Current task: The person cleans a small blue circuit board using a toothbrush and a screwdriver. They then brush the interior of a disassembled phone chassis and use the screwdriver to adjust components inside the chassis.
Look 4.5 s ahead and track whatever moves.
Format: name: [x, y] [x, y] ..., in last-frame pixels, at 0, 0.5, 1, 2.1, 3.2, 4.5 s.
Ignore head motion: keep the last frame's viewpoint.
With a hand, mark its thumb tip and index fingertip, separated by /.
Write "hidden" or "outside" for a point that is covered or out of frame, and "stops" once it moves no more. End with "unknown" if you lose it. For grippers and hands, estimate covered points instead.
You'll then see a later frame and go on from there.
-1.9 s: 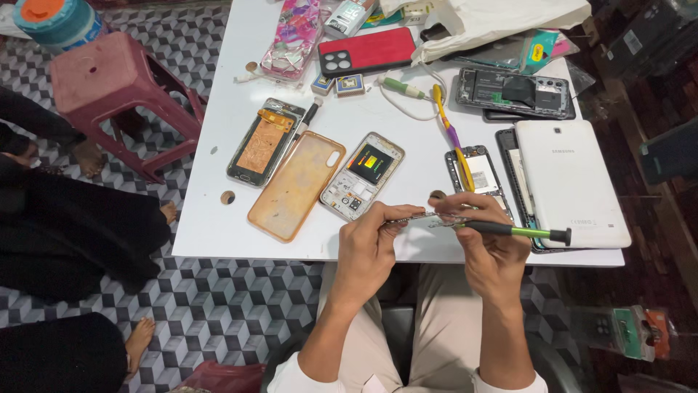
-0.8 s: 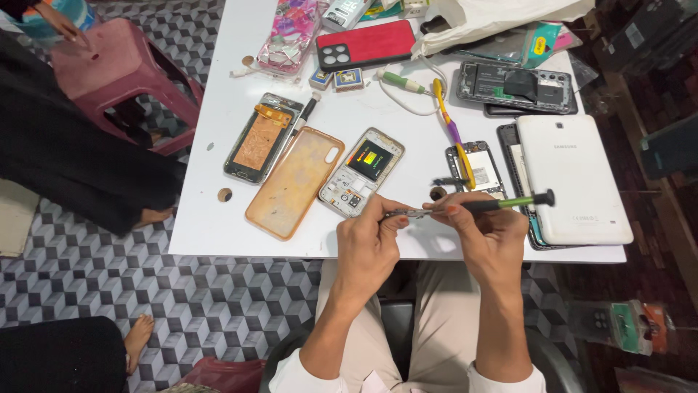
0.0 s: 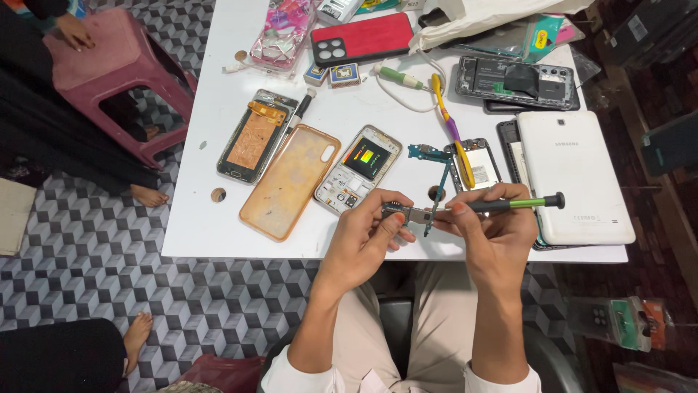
small blue circuit board: [420, 215] [415, 223] [417, 228] [421, 238] [423, 239] [401, 195]
black and green screwdriver: [502, 205] [485, 204] [481, 224] [499, 227] [489, 228] [484, 182]
yellow and purple toothbrush: [453, 130] [453, 130] [453, 130] [453, 130] [453, 130] [483, 194]
left hand: [400, 216]/[407, 206] [414, 226]/[405, 216] [411, 230]/[406, 223] [414, 244]/[407, 238] [419, 245]/[406, 238] [396, 207]/[408, 168]
right hand: [460, 204]/[487, 195] [455, 207]/[445, 203] [429, 216]/[435, 212] [451, 216]/[443, 212] [456, 219]/[442, 218] [469, 212]/[472, 199]

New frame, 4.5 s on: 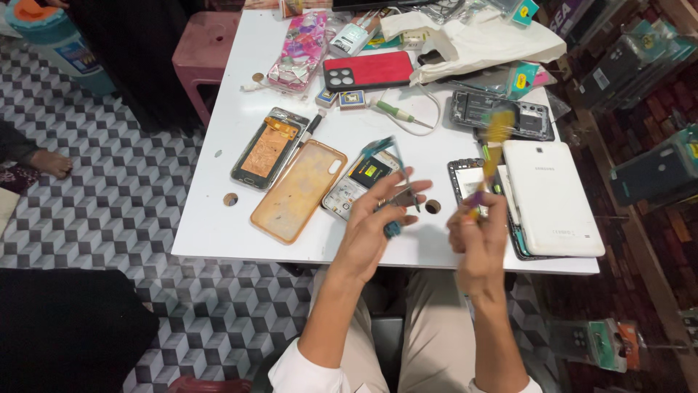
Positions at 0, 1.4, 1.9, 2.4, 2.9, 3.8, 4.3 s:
small blue circuit board: [402, 198] [387, 227] [393, 228] [393, 236] [401, 209] [413, 227] [415, 222]
yellow and purple toothbrush: [477, 196] [410, 289] [415, 290] [481, 293] [446, 253] [493, 257] [491, 252]
left hand: [398, 208]/[410, 175] [311, 196]/[407, 223] [324, 209]/[425, 233] [375, 198]/[417, 222] [404, 222]/[409, 225] [434, 242]/[432, 226] [431, 238]/[429, 215]
right hand: [463, 215]/[466, 204] [413, 295]/[415, 283] [413, 305]/[416, 291] [462, 302]/[479, 296] [414, 267]/[428, 241] [493, 265]/[494, 246] [501, 265]/[495, 244]

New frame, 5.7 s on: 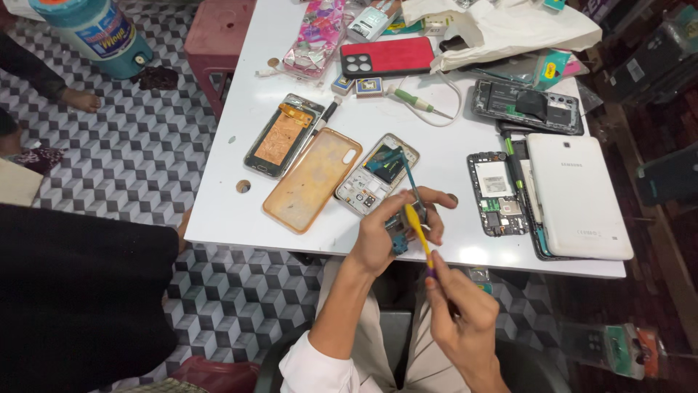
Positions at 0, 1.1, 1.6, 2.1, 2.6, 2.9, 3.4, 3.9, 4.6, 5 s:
small blue circuit board: [410, 216] [405, 217] [407, 221] [404, 225] [394, 224] [391, 221] [387, 218] [388, 219] [399, 229] [404, 227]
yellow and purple toothbrush: [431, 270] [415, 280] [410, 292] [411, 288] [404, 297] [402, 285] [405, 286] [399, 296] [416, 289] [418, 283]
left hand: [402, 191]/[450, 207] [401, 193]/[419, 216] [368, 178]/[414, 221] [341, 188]/[405, 224] [328, 187]/[394, 220] [324, 181]/[391, 216] [322, 177]/[389, 211] [320, 179]/[388, 213] [396, 213]/[403, 219] [389, 182]/[440, 217]
right hand: [428, 287]/[429, 259] [425, 288]/[425, 262] [415, 290]/[416, 268] [409, 297]/[412, 272] [404, 302]/[405, 279] [402, 292]/[403, 267] [405, 293]/[407, 269] [399, 301]/[401, 276] [414, 294]/[421, 272] [417, 289]/[424, 263]

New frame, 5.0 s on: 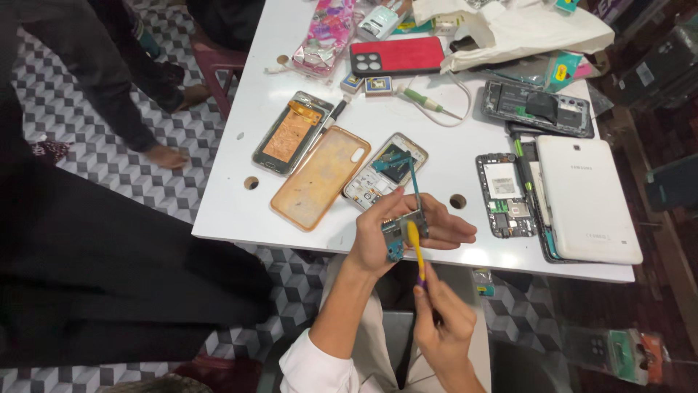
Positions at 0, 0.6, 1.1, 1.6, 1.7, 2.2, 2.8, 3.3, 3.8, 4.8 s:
small blue circuit board: [409, 226] [411, 226] [414, 227] [413, 225] [411, 228] [408, 219] [414, 214] [426, 250] [426, 256] [440, 277]
yellow and purple toothbrush: [422, 283] [438, 275] [440, 271] [441, 271] [438, 272] [438, 276] [447, 282] [457, 298] [464, 310] [472, 313]
left hand: [394, 181]/[445, 216] [384, 176]/[453, 220] [381, 176]/[460, 221] [380, 176]/[458, 220] [393, 180]/[461, 221] [404, 251]/[446, 183] [396, 231]/[456, 191] [406, 277]/[475, 222] [414, 281]/[472, 223] [423, 319]/[495, 239]
right hand: [421, 288]/[428, 263] [429, 286]/[436, 264] [428, 285]/[434, 262] [435, 278]/[444, 254] [435, 276]/[443, 251] [436, 286]/[443, 259] [445, 285]/[451, 260] [456, 301]/[463, 277] [464, 315]/[470, 289] [472, 313]/[479, 293]

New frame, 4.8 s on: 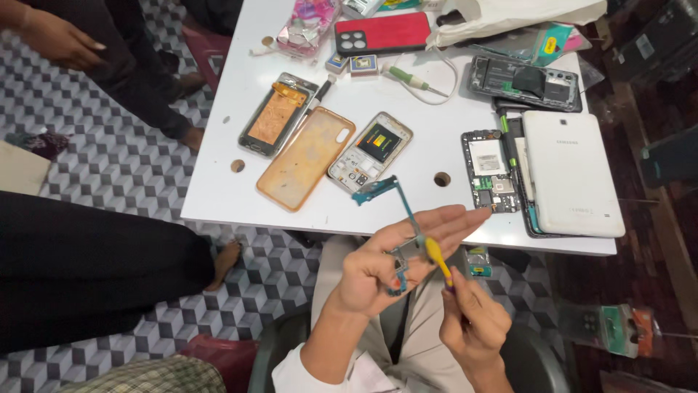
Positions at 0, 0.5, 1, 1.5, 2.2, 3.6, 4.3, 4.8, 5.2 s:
small blue circuit board: [410, 250] [423, 272] [429, 287] [424, 290] [427, 298] [429, 295] [408, 235] [397, 232] [391, 224]
yellow and purple toothbrush: [452, 289] [470, 275] [477, 279] [466, 286] [461, 297] [478, 292] [439, 256] [437, 262] [436, 263]
left hand: [393, 289]/[462, 212] [411, 302]/[460, 232] [421, 319]/[478, 261] [403, 314]/[463, 269] [410, 309]/[473, 260] [412, 319]/[469, 263] [395, 258]/[432, 189] [391, 257]/[421, 179] [383, 248]/[407, 173]
right hand: [452, 290]/[457, 269] [445, 277]/[438, 276] [446, 274]/[445, 279] [446, 289]/[442, 287] [450, 303]/[445, 306] [459, 288]/[446, 289] [450, 289]/[443, 248] [444, 291]/[441, 254] [442, 290]/[441, 255]

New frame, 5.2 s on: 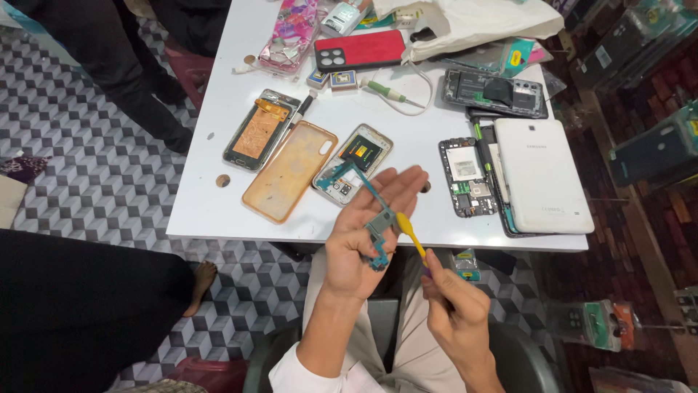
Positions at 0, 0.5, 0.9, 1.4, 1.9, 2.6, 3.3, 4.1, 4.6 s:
small blue circuit board: [380, 224] [375, 225] [384, 229] [380, 223] [394, 225] [381, 225] [388, 218] [393, 224] [398, 210]
yellow and purple toothbrush: [425, 262] [426, 273] [427, 267] [417, 289] [410, 284] [405, 307] [414, 299] [466, 196] [441, 173]
left hand: [372, 247]/[394, 173] [367, 252]/[393, 181] [376, 259]/[398, 186] [346, 197]/[382, 200] [335, 189]/[391, 216] [301, 184]/[382, 211] [346, 175]/[383, 202] [386, 235]/[406, 215] [388, 209]/[404, 199]
right hand: [432, 289]/[429, 254] [437, 294]/[431, 258] [433, 296]/[430, 259] [421, 304]/[418, 275] [419, 305]/[412, 273] [414, 327]/[405, 294] [418, 313]/[416, 285] [434, 203]/[448, 182] [419, 179]/[423, 159]

